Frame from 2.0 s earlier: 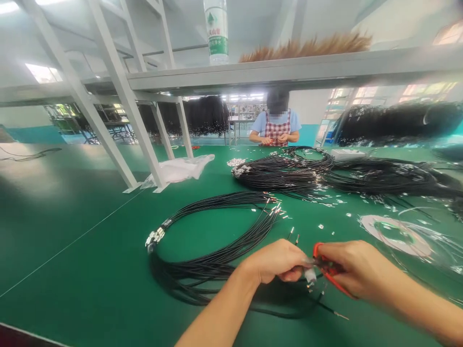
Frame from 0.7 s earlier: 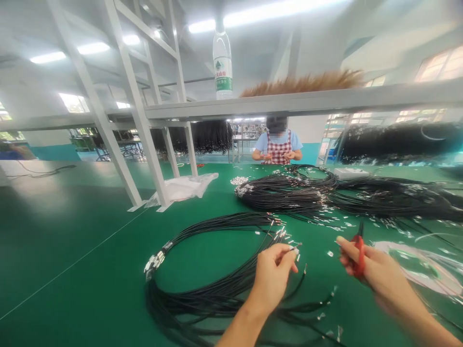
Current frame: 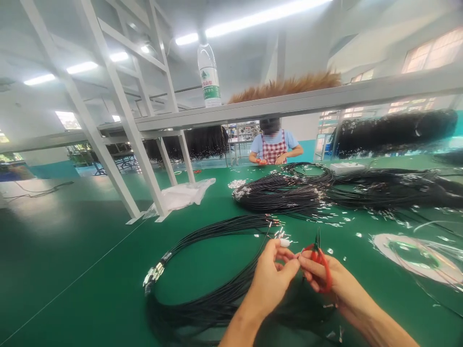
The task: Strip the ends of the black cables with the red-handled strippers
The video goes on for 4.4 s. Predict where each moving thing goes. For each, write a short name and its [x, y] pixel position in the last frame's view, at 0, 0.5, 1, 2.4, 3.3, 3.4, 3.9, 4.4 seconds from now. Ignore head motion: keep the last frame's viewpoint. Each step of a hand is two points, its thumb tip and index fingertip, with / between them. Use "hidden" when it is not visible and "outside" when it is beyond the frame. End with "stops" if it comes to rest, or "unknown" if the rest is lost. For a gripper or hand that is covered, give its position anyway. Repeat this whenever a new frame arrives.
red-handled strippers: [320, 261] [302, 273] [319, 265] outside outside outside [393, 345] [320, 254]
black cable: [298, 262] [285, 263] [294, 268] outside outside outside [333, 342] hidden
left hand: [300, 263]/[292, 248] [283, 259]/[277, 252] [297, 256]/[287, 243] outside/[347, 326] outside outside [305, 277]/[303, 277] [272, 256]/[280, 255]
right hand: [297, 256]/[300, 266] [292, 271]/[294, 280] [291, 266]/[298, 278] outside outside outside [380, 344]/outside [304, 245]/[313, 261]

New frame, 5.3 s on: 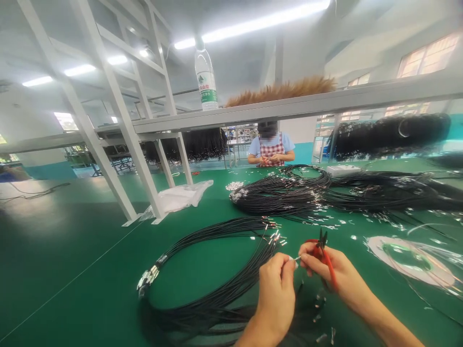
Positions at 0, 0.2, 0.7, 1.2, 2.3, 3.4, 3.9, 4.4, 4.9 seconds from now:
red-handled strippers: [325, 255] [322, 259] [320, 265] [321, 261] [311, 285] [316, 265] [311, 263] [304, 270] [302, 273]
black cable: [293, 260] [290, 260] [289, 262] [288, 261] [279, 258] [278, 255] [287, 265] [286, 271] [284, 278]
left hand: [294, 261]/[298, 276] [290, 256]/[290, 276] [290, 261]/[293, 276] [290, 262]/[296, 276] [284, 257]/[290, 266] [286, 253]/[286, 259] [289, 272]/[286, 253] [287, 265]/[279, 247] [287, 274]/[282, 255]
right hand: [299, 253]/[302, 262] [298, 256]/[299, 264] [297, 259]/[296, 264] [298, 257]/[301, 266] [288, 286]/[315, 296] [295, 264]/[311, 281] [282, 262]/[291, 275] [279, 271]/[289, 280] [277, 283]/[291, 296]

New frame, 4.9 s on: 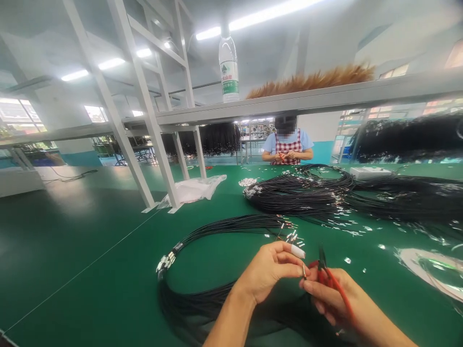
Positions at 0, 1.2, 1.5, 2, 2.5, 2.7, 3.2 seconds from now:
red-handled strippers: [326, 276] [327, 268] [334, 268] [319, 280] [326, 285] [334, 275] [333, 272]
left hand: [309, 274]/[303, 255] [309, 260]/[300, 251] [298, 259]/[295, 254] [304, 268]/[299, 249] [296, 256]/[290, 249] [303, 263]/[301, 249] [308, 267]/[302, 251]
right hand: [297, 282]/[311, 297] [300, 270]/[310, 285] [302, 268]/[313, 282] [300, 278]/[312, 292] [301, 278]/[303, 290] stops

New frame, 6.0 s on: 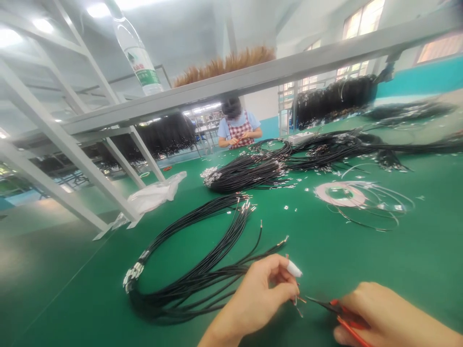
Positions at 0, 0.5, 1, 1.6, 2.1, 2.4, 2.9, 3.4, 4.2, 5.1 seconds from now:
red-handled strippers: [341, 316] [350, 317] [358, 318] [340, 325] [327, 327] [324, 326] [320, 324] [330, 307] [282, 213] [279, 219]
black cable: [293, 295] [295, 301] [300, 306] [292, 300] [292, 306] [291, 307] [289, 301] [285, 292] hidden hidden
left hand: [301, 291]/[302, 278] [300, 309]/[312, 302] [303, 316]/[311, 329] [295, 304]/[298, 306] [293, 310]/[296, 312] [293, 312]/[297, 314] [289, 307]/[291, 310] [279, 280]/[281, 283] [235, 235]/[243, 226] [241, 231]/[245, 224]

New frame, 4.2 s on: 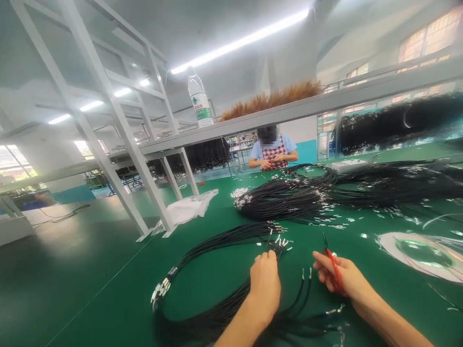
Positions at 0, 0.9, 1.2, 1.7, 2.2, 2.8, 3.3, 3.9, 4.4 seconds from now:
red-handled strippers: [332, 262] [328, 270] [341, 265] [346, 264] [337, 270] [325, 286] [319, 288] stops
black cable: [275, 251] [275, 255] [302, 260] [307, 263] [299, 269] [282, 258] [286, 258] [289, 264] [291, 266]
left hand: [268, 273]/[277, 264] [275, 271]/[281, 262] [297, 265]/[303, 277] [305, 266]/[312, 278] [298, 265]/[300, 285] [287, 255]/[288, 265] [289, 258]/[293, 263] [291, 261]/[297, 275] [293, 267]/[299, 279]
right hand: [310, 253]/[315, 270] [307, 257]/[312, 275] [315, 250]/[311, 260] [318, 255]/[320, 263] [310, 264]/[313, 273] [303, 288]/[326, 303] [296, 289]/[323, 303] [299, 291]/[323, 307] [299, 288]/[325, 307]

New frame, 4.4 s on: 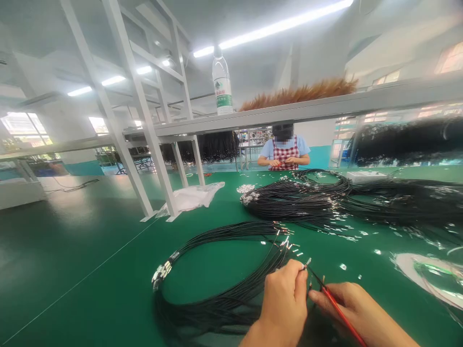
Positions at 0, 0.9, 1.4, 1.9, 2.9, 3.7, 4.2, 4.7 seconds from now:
red-handled strippers: [329, 296] [333, 279] outside [345, 298] [314, 274] [322, 283] [317, 288] [317, 286]
black cable: [302, 269] [312, 284] [325, 334] [317, 298] [292, 265] [296, 282] [292, 281] [293, 280]
left hand: [306, 271]/[310, 284] [311, 286]/[306, 295] [323, 330]/[323, 340] [318, 298]/[317, 301] [294, 273]/[288, 257] [279, 258]/[273, 252] [294, 268]/[281, 252] [292, 268]/[282, 253]
right hand: [307, 293]/[334, 317] [325, 277]/[310, 271] [361, 342]/outside [321, 290]/[338, 330] [289, 265]/[290, 272] [292, 271]/[292, 282] [286, 277]/[293, 290] [289, 275]/[295, 287]

